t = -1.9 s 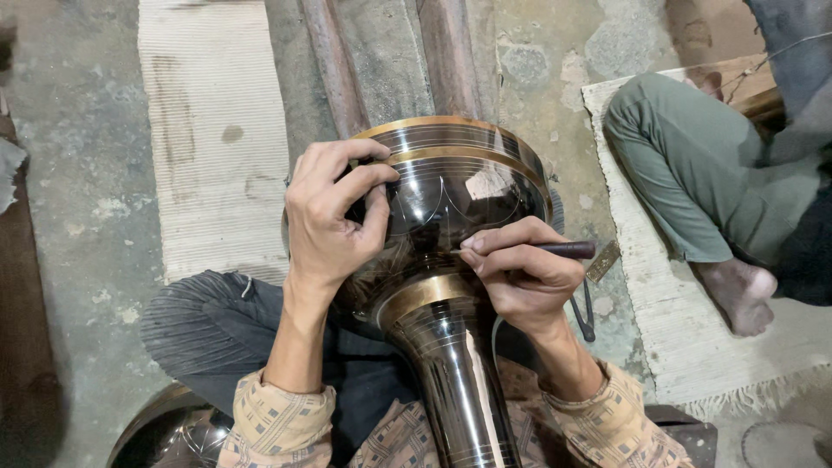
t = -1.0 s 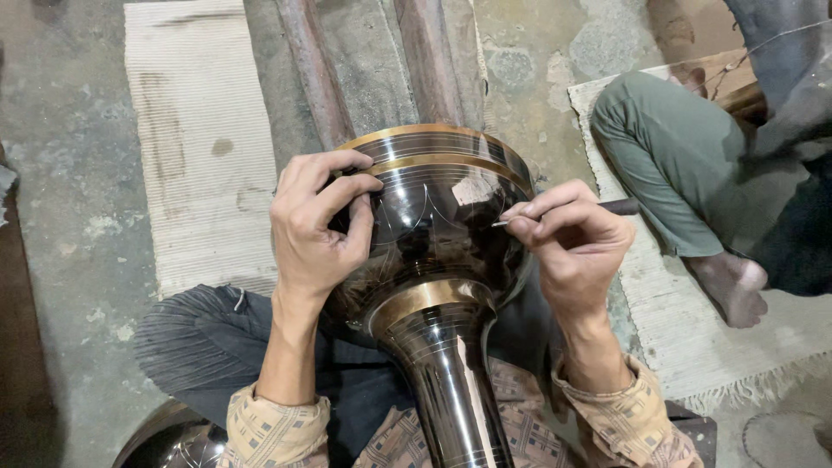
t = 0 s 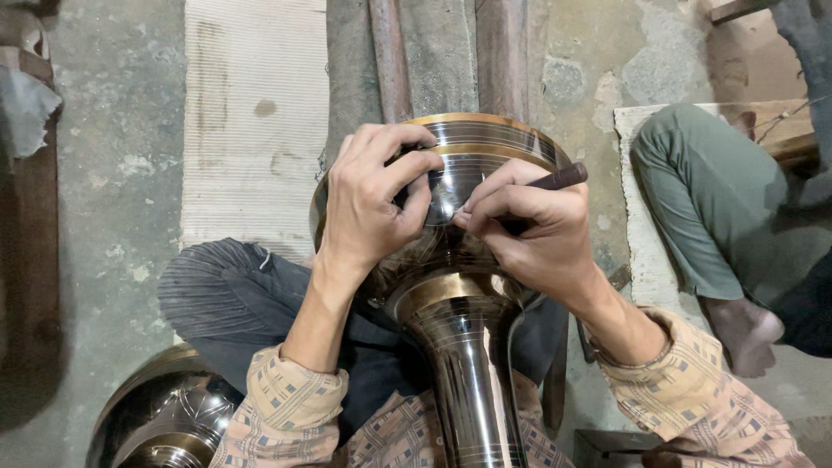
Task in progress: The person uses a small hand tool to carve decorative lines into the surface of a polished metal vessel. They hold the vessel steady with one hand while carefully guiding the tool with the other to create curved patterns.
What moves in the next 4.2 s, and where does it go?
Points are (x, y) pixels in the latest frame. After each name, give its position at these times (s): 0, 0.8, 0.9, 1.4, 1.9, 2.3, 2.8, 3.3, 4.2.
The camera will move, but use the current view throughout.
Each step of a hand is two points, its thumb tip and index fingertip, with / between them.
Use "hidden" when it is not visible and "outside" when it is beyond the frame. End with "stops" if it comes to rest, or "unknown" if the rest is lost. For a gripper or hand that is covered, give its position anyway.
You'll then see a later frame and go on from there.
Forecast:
black metal vase with gold bands: (445, 257) (445, 257) (445, 256) (447, 255) (449, 253) (450, 252) (450, 252) (450, 253) (464, 256)
dark-handled engraving tool: (520, 199) (519, 199) (519, 198) (523, 205) (528, 210) (530, 217) (535, 226) (537, 231) (573, 252)
right hand: (465, 215)/(472, 220) (479, 225)/(481, 237) (474, 225)/(480, 235) (477, 234)/(486, 243) (488, 236)/(492, 247) (487, 248)/(498, 255) (498, 254)/(504, 258) (499, 260)/(508, 265) (526, 234)/(536, 247)

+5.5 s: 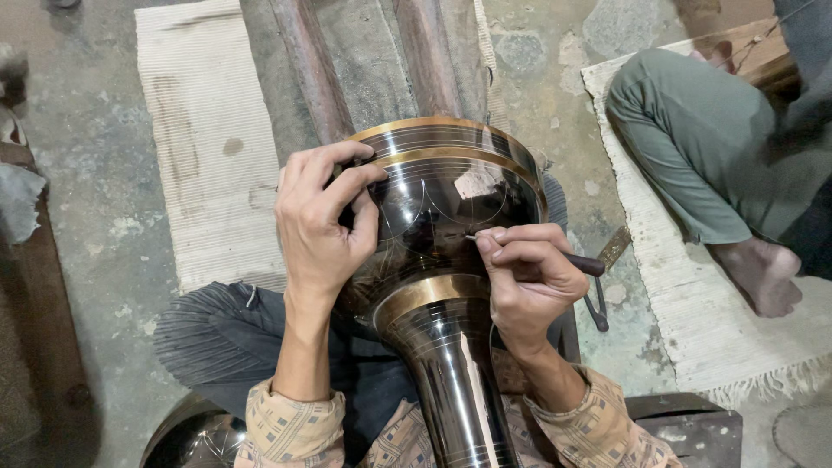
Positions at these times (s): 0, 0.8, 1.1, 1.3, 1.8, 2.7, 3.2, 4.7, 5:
black metal vase with gold bands: (425, 260) (423, 261) (422, 260) (421, 260) (420, 262) (410, 267) stops
dark-handled engraving tool: (536, 252) (536, 252) (533, 257) (528, 259) (517, 266) (475, 198) (459, 191) (471, 200) (474, 200)
right hand: (483, 239)/(493, 256) (485, 238)/(497, 255) (480, 242)/(490, 261) (476, 247)/(483, 265) (461, 257)/(470, 270) (439, 226)/(433, 232) (417, 219)/(418, 225) (440, 235)/(440, 244) (440, 235)/(439, 244)

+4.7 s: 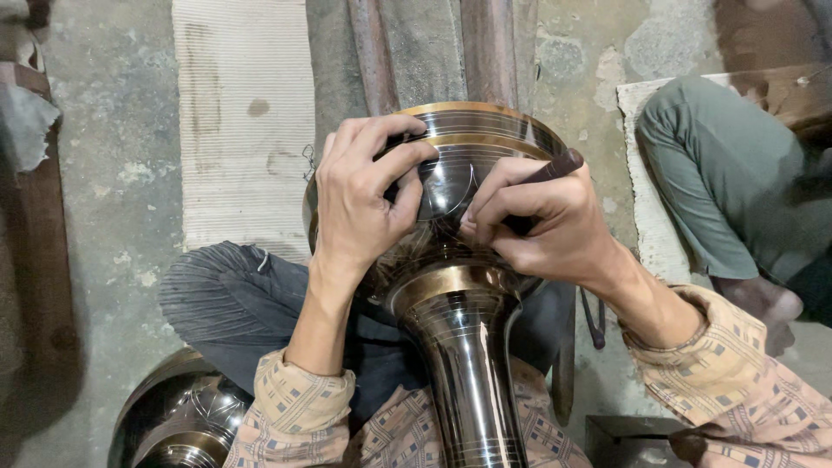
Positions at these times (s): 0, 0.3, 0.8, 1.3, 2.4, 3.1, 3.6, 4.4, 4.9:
dark-handled engraving tool: (520, 192) (523, 193) (526, 201) (532, 206) (568, 249) (562, 253) (560, 256) stops
right hand: (480, 224)/(482, 232) (480, 224)/(482, 232) (486, 229)/(489, 238) (486, 237)/(494, 244) (519, 231)/(528, 244) (510, 232)/(520, 247) (508, 235)/(516, 251) (507, 234)/(514, 250) (500, 237)/(509, 252)

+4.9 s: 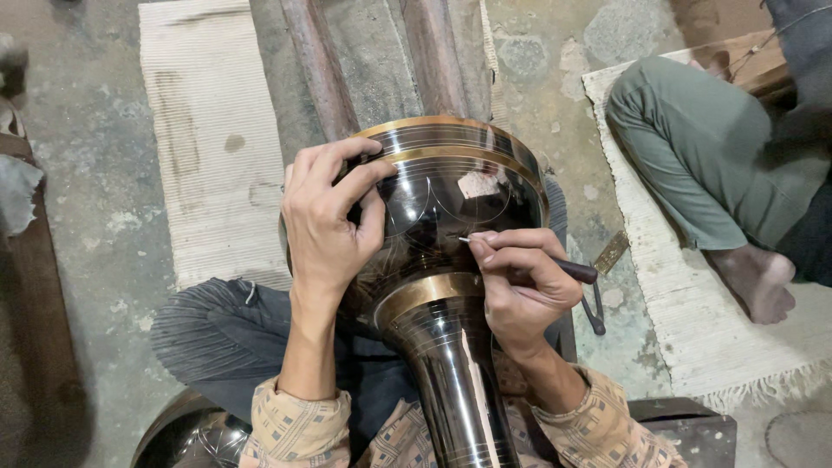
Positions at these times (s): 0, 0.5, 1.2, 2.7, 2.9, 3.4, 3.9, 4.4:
black metal vase with gold bands: (425, 259) (425, 258) (424, 260) (430, 265) (430, 272) (431, 267) (433, 265) (431, 277)
dark-handled engraving tool: (529, 257) (525, 260) (516, 264) (570, 221) (572, 208) (556, 154) (569, 171) (529, 196)
left hand: (370, 190)/(388, 165) (366, 189)/(386, 167) (370, 189)/(388, 167) (433, 425)/(484, 362) (479, 409)/(492, 389) (491, 405)/(495, 406) (499, 415)/(497, 414) (397, 231)/(397, 192)
right hand: (475, 243)/(484, 258) (469, 247)/(478, 262) (459, 256)/(469, 267) (540, 201)/(533, 196) (534, 186)/(528, 182) (496, 156)/(509, 138) (517, 161)/(523, 148) (478, 205)/(488, 160)

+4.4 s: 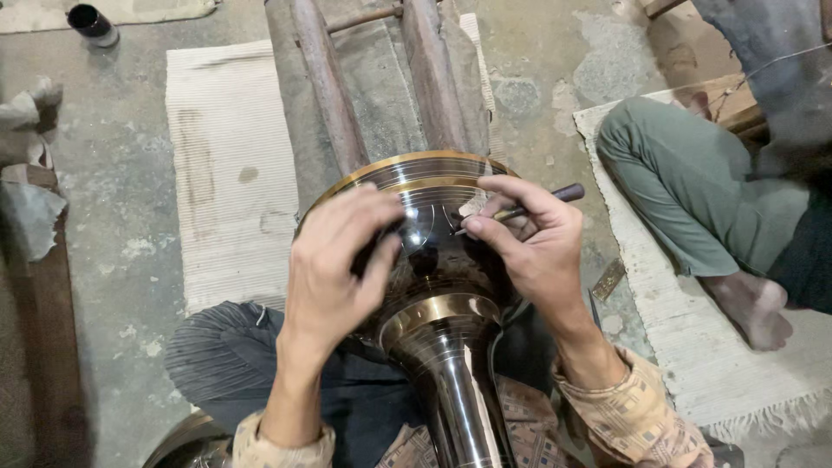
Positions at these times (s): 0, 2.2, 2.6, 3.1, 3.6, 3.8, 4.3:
dark-handled engraving tool: (519, 212) (514, 229) (514, 234) (514, 244) (514, 254) (512, 260) (511, 260)
left hand: (401, 239)/(402, 204) (393, 193)/(398, 162) (393, 193)/(398, 162) (394, 193)/(397, 162) (389, 205)/(392, 176) (387, 212)/(390, 185) (382, 222)/(385, 189)
right hand: (473, 219)/(482, 180) (463, 234)/(477, 248) (463, 238)/(478, 252) (462, 249)/(476, 263) (461, 258)/(476, 275) stops

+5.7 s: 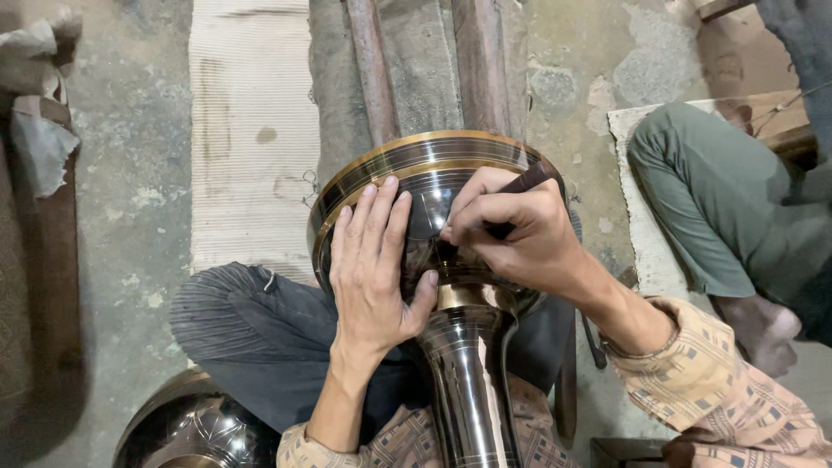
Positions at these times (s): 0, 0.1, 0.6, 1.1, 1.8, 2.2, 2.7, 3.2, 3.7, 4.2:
dark-handled engraving tool: (497, 204) (493, 203) (495, 203) (497, 209) (504, 216) (512, 221) (523, 230) (534, 239) (564, 266) (562, 274)
left hand: (432, 270)/(401, 191) (432, 272)/(402, 190) (428, 265)/(406, 191) (409, 237)/(416, 185) (406, 227)/(414, 185) (395, 228)/(415, 187) (387, 229)/(406, 192) (386, 240)/(406, 195) stops
right hand: (454, 228)/(452, 233) (452, 227)/(450, 229) (460, 228)/(460, 237) (472, 238)/(464, 247) (465, 246)/(471, 250) (469, 253)/(477, 257) (485, 253)/(490, 262) (494, 262)/(501, 271) (520, 249)/(531, 249) (517, 253)/(526, 255)

